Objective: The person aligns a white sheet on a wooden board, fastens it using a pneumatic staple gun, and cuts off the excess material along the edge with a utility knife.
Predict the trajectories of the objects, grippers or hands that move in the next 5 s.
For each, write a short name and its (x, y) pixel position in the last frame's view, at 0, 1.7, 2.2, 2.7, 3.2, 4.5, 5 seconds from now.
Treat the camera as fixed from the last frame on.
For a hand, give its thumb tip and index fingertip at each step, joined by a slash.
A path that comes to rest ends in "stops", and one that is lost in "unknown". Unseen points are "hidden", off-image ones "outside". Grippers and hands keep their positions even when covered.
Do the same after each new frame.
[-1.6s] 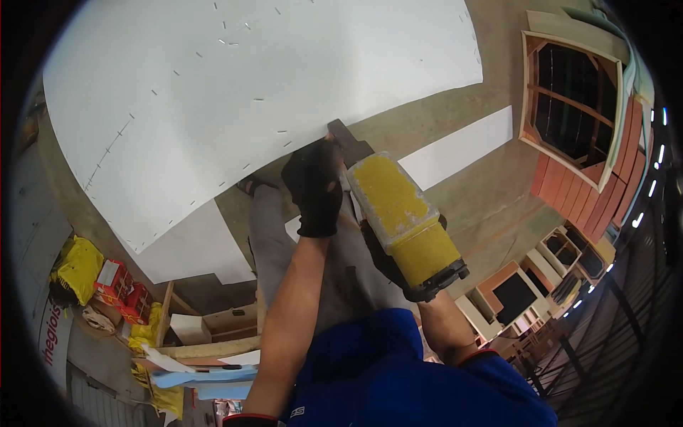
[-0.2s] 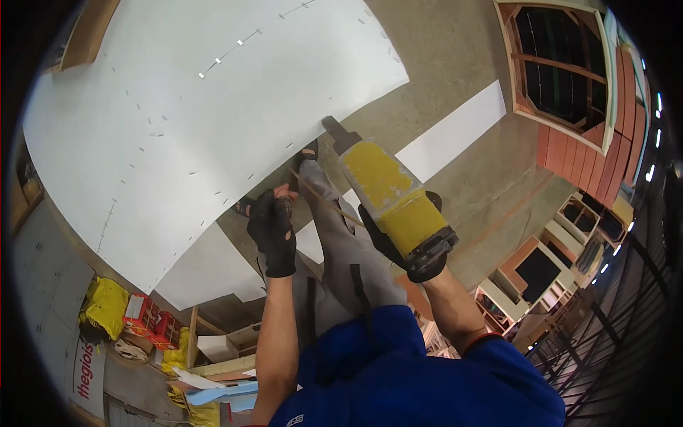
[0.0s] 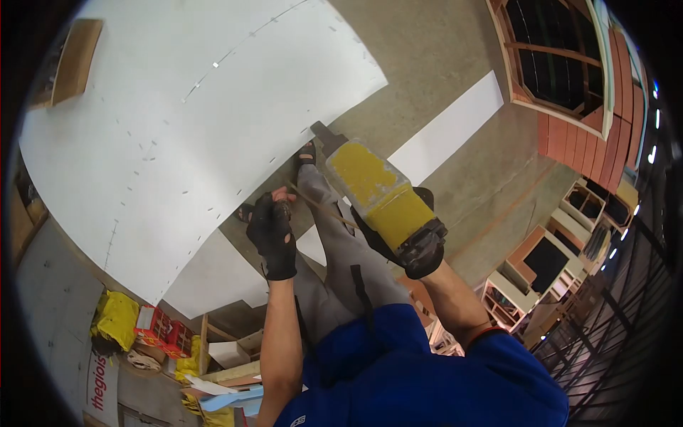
yellow pneumatic staple gun: (376, 192) (419, 141) (445, 203) (416, 281) (147, 220) (100, 118) (114, 134)
tan air hose: (320, 207) (339, 178) (313, 263) (295, 329) (103, 344) (79, 218) (79, 218)
left hand: (279, 201)/(281, 191) (309, 175)/(309, 162) (308, 235)/(303, 219) (226, 335)/(213, 319) (113, 370)/(110, 367) unknown
right hand: (358, 214)/(359, 194) (404, 161)/(410, 145) (415, 229)/(417, 210) (402, 309)/(371, 303) (132, 224)/(123, 229) (72, 148)/(89, 146) unknown

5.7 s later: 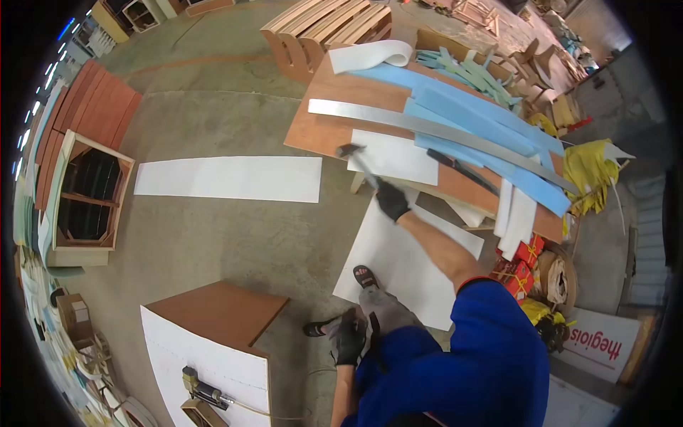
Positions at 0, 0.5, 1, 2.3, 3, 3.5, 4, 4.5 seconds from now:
yellow and black utility knife: hidden hidden (304, 147) (162, 290) (150, 298) (154, 301) stops
left hand: (360, 320)/(354, 308) (330, 369)/(330, 367) (333, 377)/(333, 378) (151, 346)/(148, 350) (150, 347)/(152, 350) (160, 362)/(154, 362) (161, 367)/(158, 368) (159, 370)/(158, 372)
right hand: (375, 191)/(378, 182) (354, 133)/(355, 125) (308, 151)/(296, 144) (165, 287)/(165, 292) (152, 296)/(156, 300) (156, 299)/(160, 302) stops

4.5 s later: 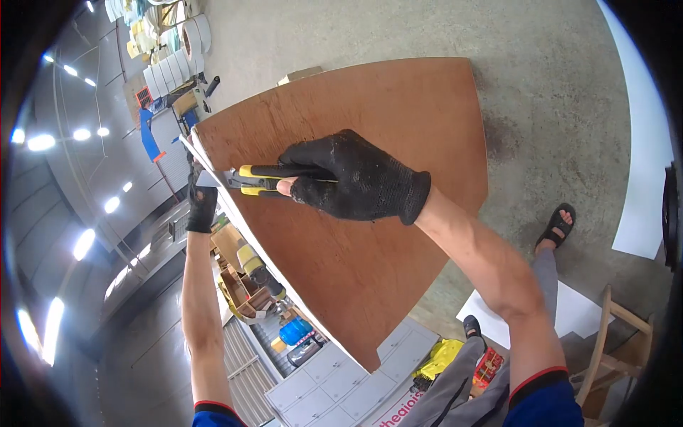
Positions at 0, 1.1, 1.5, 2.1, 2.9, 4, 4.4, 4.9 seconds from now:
yellow and black utility knife: (267, 179) (272, 184) (296, 214) (303, 237) (344, 293) (379, 348) stops
thin white offcut strip: (196, 155) (196, 155) (196, 155) (195, 155) (231, 214) (334, 345) (326, 330) (330, 330)
left hand: (202, 176)/(200, 165) (204, 179)/(206, 167) (208, 174)/(201, 164) (191, 167)/(202, 154) (191, 163)/(198, 151) (263, 244)/(258, 225) (261, 243)/(257, 228) (266, 250)/(264, 238)
right hand: (283, 190)/(293, 177) (293, 199)/(294, 183) (318, 226)/(320, 213) (325, 253)/(324, 235) (360, 306)/(357, 289) (392, 352)/(391, 342) stops

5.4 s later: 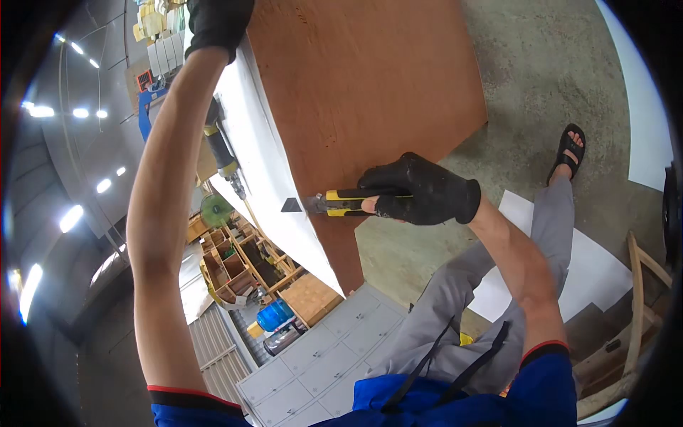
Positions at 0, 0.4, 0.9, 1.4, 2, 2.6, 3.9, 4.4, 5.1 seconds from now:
yellow and black utility knife: (345, 203) (356, 234) (368, 266) (411, 314) outside (566, 422) outside stops
thin white offcut strip: (261, 101) (270, 121) (273, 139) (350, 174) (344, 283) hidden outside hidden hidden
left hand: outside outside outside (159, 20)/outside (344, 303)/(342, 290) outside outside outside outside
right hand: (370, 210)/(370, 204) (379, 242)/(374, 231) (389, 272)/(384, 261) (415, 331)/(416, 318) outside outside outside outside outside

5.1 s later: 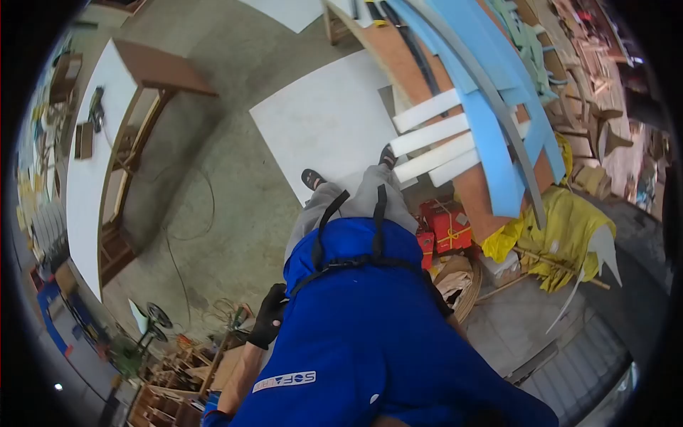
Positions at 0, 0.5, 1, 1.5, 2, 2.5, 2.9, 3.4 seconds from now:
left hand: (289, 316)/(288, 288) (268, 301)/(260, 293) (248, 337)/(246, 329) (214, 260)/(212, 242) (149, 172)/(146, 148) (144, 154)/(145, 134) (107, 158)/(114, 149) (115, 155)/(116, 146)
right hand: (420, 270)/(412, 273) (343, 282)/(345, 253) (271, 283)/(262, 273) (221, 240)/(229, 224) (153, 152)/(161, 145) (151, 129)/(158, 127) (118, 133)/(132, 129) (115, 123)/(122, 120)

